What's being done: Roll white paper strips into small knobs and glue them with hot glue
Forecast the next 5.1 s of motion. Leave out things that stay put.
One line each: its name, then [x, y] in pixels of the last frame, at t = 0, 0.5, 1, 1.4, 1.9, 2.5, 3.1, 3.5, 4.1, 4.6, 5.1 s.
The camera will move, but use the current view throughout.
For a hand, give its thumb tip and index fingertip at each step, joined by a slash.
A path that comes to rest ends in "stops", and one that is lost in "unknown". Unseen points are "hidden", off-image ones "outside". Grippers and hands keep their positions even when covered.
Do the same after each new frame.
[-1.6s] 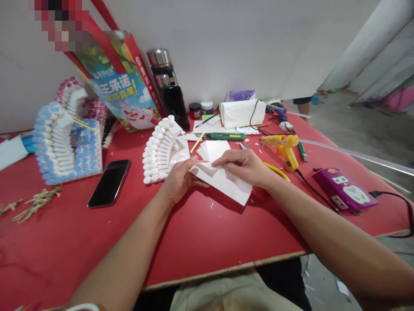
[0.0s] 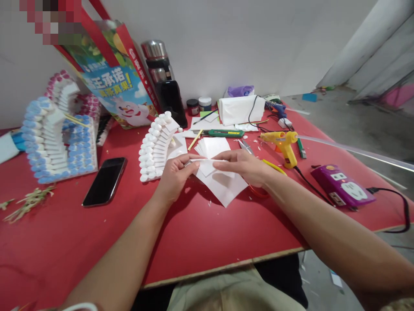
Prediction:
white paper strip: [221, 182] [219, 174] [220, 175] [230, 181] [225, 172] [228, 197] [240, 191] [243, 191] [243, 192] [244, 191] [247, 195]
left hand: [203, 164]/[206, 159] [197, 166]/[204, 162] [204, 164]/[207, 158] [207, 168]/[206, 166] [200, 167]/[203, 160] [207, 176]/[210, 174] [213, 174]/[211, 172] [211, 175]/[211, 178] [209, 170]/[211, 179] [213, 179]/[211, 188] [209, 166]/[209, 189]
right hand: [215, 164]/[209, 164] [223, 165]/[216, 158] [225, 165]/[216, 159] [224, 163]/[216, 163] [226, 166]/[213, 160] [216, 155]/[204, 170] [209, 172]/[211, 183] [210, 175]/[216, 184] [212, 176]/[219, 184] [214, 177]/[221, 186] [215, 178]/[225, 185]

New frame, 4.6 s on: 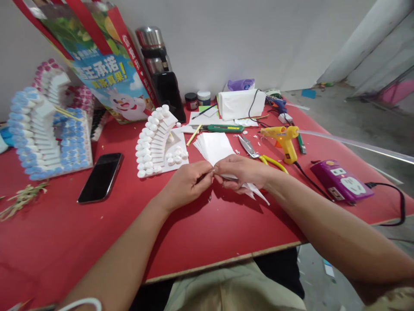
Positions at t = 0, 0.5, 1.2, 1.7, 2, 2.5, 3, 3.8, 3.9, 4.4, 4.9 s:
white paper strip: [245, 186] [247, 190] [248, 192] [236, 184] [236, 186] [236, 186] [232, 187] [225, 181] [226, 181] [232, 186] [233, 186]
left hand: [212, 175]/[210, 184] [208, 161]/[208, 184] [214, 172]/[212, 183] [207, 163]/[205, 174] [208, 166]/[206, 175] [209, 167]/[208, 169] [212, 161]/[218, 163] [208, 159]/[208, 160] [208, 159]/[207, 159] [212, 162]/[212, 162] [213, 164]/[212, 164]
right hand: [213, 172]/[221, 181] [214, 173]/[225, 180] [216, 175]/[224, 182] [211, 164]/[215, 168] [210, 165]/[215, 170] [211, 161]/[218, 167] [212, 159]/[215, 163] [212, 150]/[211, 161] [212, 153]/[211, 160] [211, 162]/[216, 160] [211, 162]/[216, 162]

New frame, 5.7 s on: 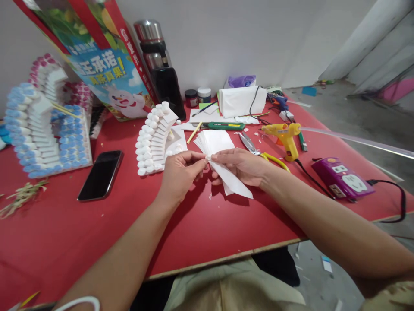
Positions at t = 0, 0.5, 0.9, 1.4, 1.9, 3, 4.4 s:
white paper strip: [230, 180] [228, 184] [231, 181] [230, 178] [234, 173] [227, 175] [226, 171]
right hand: [212, 159]/[211, 162] [209, 162]/[216, 164] [212, 160]/[216, 162] [214, 150]/[218, 158] [213, 153]/[209, 165] [210, 165]/[210, 167] [209, 153]/[214, 166]

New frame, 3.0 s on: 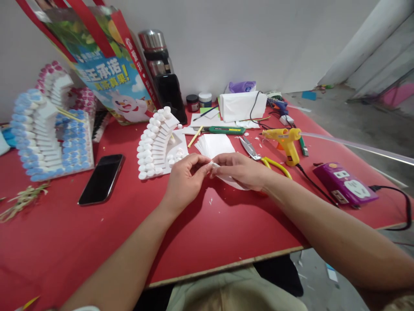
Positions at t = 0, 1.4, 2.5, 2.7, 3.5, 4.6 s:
left hand: [212, 164]/[212, 167] [210, 161]/[208, 161] [211, 166]/[220, 160] [214, 162]/[214, 162] [218, 165]/[215, 165] [212, 168]/[218, 165]
right hand: [211, 170]/[211, 171] [210, 158]/[214, 171] [212, 160]/[219, 166] [212, 161]/[218, 168] [211, 163]/[218, 169] [211, 165]/[215, 165]

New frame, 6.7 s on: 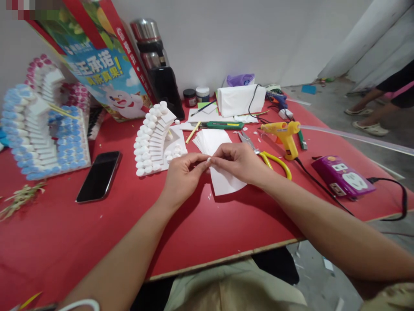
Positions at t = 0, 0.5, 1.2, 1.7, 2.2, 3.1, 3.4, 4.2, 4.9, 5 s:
white paper strip: [224, 180] [225, 175] [227, 170] [224, 165] [227, 169] [217, 165] [214, 165] [212, 162] [213, 163] [217, 166]
left hand: [213, 162]/[214, 161] [210, 158]/[212, 158] [208, 156]/[207, 156] [206, 155]/[203, 155] [209, 156]/[206, 157] [207, 159]/[215, 155] [211, 158]/[212, 157] [211, 157]/[208, 156] [210, 158]/[212, 158] [212, 159]/[211, 159]
right hand: [209, 162]/[216, 166] [215, 147]/[209, 161] [208, 157]/[209, 166] [213, 144]/[207, 161] [211, 155]/[209, 163] [213, 156]/[215, 162] [211, 159]/[214, 165] stops

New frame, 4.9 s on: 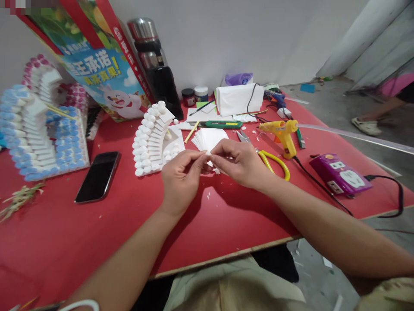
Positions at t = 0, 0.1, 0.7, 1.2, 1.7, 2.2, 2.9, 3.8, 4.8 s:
white paper strip: [212, 162] [215, 165] [214, 165] [220, 170] [222, 167] [221, 165] [220, 166] [211, 164] [214, 158]
right hand: [210, 157]/[214, 163] [211, 160]/[215, 164] [209, 160]/[214, 163] [208, 163]/[214, 165] [212, 148]/[208, 163] [215, 144]/[204, 162] [209, 159]/[206, 161] [210, 161]/[211, 169] [209, 157]/[214, 162]

